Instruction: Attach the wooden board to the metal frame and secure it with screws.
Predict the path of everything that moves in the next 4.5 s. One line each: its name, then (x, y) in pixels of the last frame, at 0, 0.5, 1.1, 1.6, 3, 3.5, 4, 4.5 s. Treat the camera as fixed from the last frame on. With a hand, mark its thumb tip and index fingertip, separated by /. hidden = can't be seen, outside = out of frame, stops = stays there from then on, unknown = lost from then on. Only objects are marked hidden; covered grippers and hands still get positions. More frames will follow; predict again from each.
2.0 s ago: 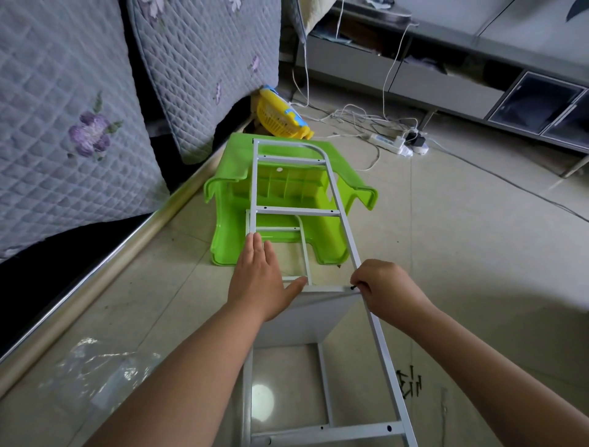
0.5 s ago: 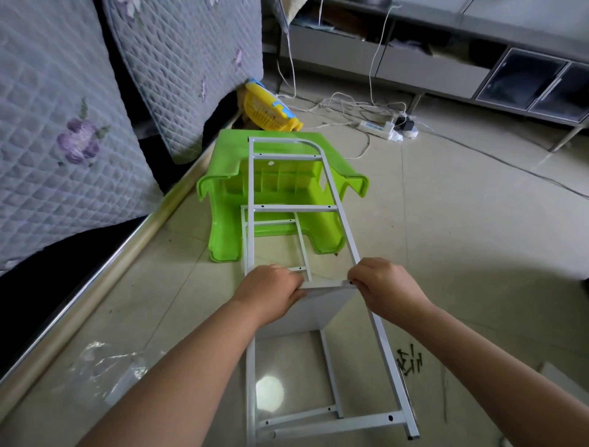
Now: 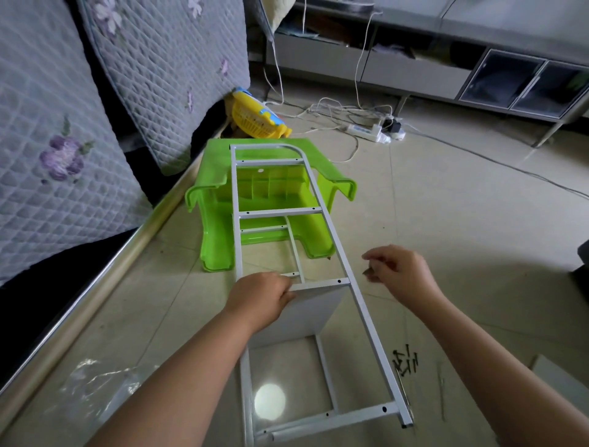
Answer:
white metal ladder frame: (306, 286) (302, 285) (299, 283) (298, 283) (298, 281) (293, 286) stops
black screw: (367, 271) hidden hidden hidden (352, 267) (340, 278) (338, 279) (332, 279)
left hand: (296, 282)/(283, 287) (271, 314)/(273, 301) (273, 283)/(263, 287) (274, 281)/(265, 282) (269, 286)/(266, 281) (271, 279)/(250, 248) stops
right hand: (376, 258)/(362, 257) (354, 275)/(363, 293) (351, 275)/(356, 288) (344, 273)/(352, 278) (364, 266)/(349, 265) (345, 269)/(339, 272) (348, 269)/(338, 273) (335, 271)/(351, 283)

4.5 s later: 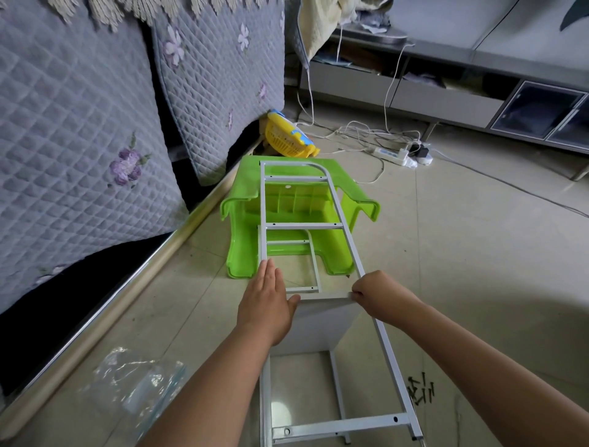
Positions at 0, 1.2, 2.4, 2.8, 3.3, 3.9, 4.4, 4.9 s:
thin metal screwdriver: (422, 427) (422, 427) (424, 437) (436, 321) (386, 283) (384, 282) (373, 275) (373, 279)
left hand: (295, 287)/(274, 258) (295, 287)/(279, 259) (318, 308)/(305, 269) (317, 311)/(315, 277) (305, 302)/(302, 271) stops
right hand: (353, 287)/(368, 299) (378, 263)/(373, 289) (429, 442)/(422, 434) (446, 304)/(442, 312) (392, 265)/(393, 269) (391, 263)/(394, 266) (368, 237)/(393, 259) (375, 257)/(377, 264)

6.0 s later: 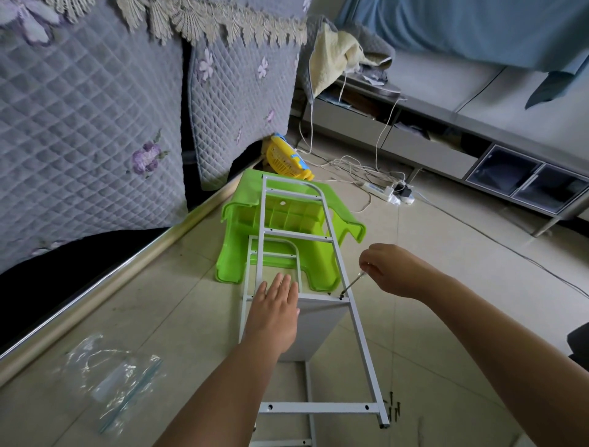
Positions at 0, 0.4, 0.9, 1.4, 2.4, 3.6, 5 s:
thin metal screwdriver: (357, 278) (357, 279) (354, 277) (356, 284) (355, 287) (357, 290) (347, 296)
left hand: (296, 299)/(293, 271) (295, 299)/(293, 272) (294, 299)/(293, 271) (295, 300)/(293, 272) (294, 299)/(293, 275) (291, 311)/(294, 283) (291, 309)/(295, 279)
right hand: (365, 259)/(362, 263) (362, 258)/(360, 263) (353, 254)/(360, 256) (348, 252)/(374, 271) (362, 268)/(366, 258) (367, 270)/(372, 284) (355, 277)/(350, 274)

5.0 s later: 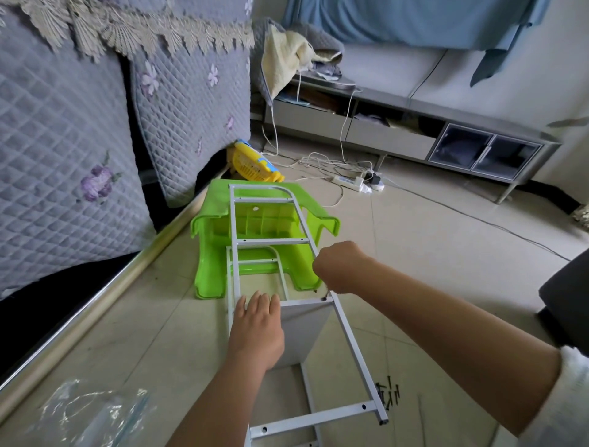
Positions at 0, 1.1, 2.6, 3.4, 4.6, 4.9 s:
black screw: hidden hidden hidden hidden (389, 406) (380, 378)
thin metal screwdriver: (328, 291) (332, 292) (337, 287) (373, 409) (356, 444) (356, 444)
left hand: (274, 314)/(275, 283) (276, 317)/(276, 284) (280, 307)/(276, 282) (289, 309)/(270, 282) (288, 312)/(262, 284) (286, 315)/(262, 285)
right hand: (332, 271)/(327, 269) (342, 278)/(347, 284) (345, 273)/(345, 281) (381, 418)/(374, 418) (386, 429)/(388, 418) (393, 421)/(388, 419)

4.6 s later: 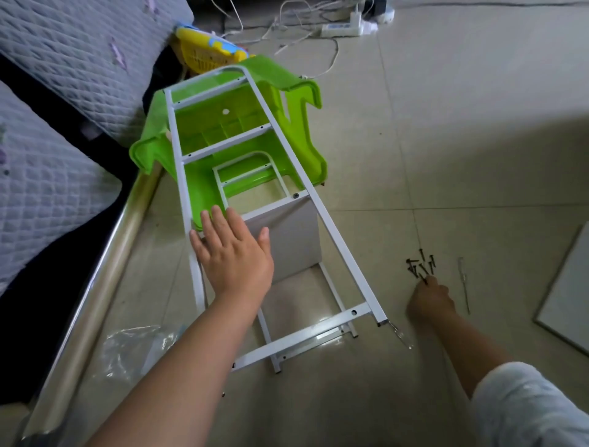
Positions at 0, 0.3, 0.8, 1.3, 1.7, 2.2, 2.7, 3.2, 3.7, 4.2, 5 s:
black screw: (423, 278) (404, 258) (350, 202) (223, 223) (216, 231) (210, 234) stops
thin metal screwdriver: (399, 335) (399, 335) (399, 335) (399, 335) (399, 335) (399, 335) (399, 335) (387, 317) (390, 319) (322, 184) (178, 224)
left hand: (260, 226)/(219, 204) (259, 230)/(220, 205) (221, 255)/(193, 220) (199, 248)/(192, 221) (203, 252)/(191, 224) (200, 258)/(191, 228) (196, 251)/(175, 207) (235, 243)/(242, 197) (234, 245)/(239, 202) (205, 244)/(191, 219) (204, 255)/(192, 221)
right hand: (422, 301)/(424, 289) (427, 293)/(422, 291) (359, 200)/(353, 195) (229, 218)/(221, 216) (219, 223)/(211, 221) (222, 242)/(212, 242) (309, 191)/(305, 184) (392, 339)/(392, 334) (394, 313)/(401, 315) (340, 189)/(340, 189) (193, 190)/(197, 193)

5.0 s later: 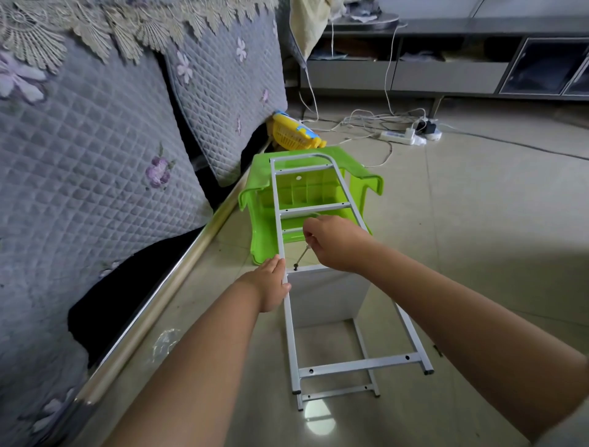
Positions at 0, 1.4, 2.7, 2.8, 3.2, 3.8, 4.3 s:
thin metal screwdriver: (305, 252) (294, 250) (293, 255) (294, 252) (296, 253) (298, 258) (293, 262)
right hand: (312, 233)/(309, 236) (291, 226)/(303, 224) (295, 231)/(296, 221) (303, 235)/(298, 226) (309, 236)/(300, 225) (306, 231)/(306, 229) (292, 237)/(297, 228)

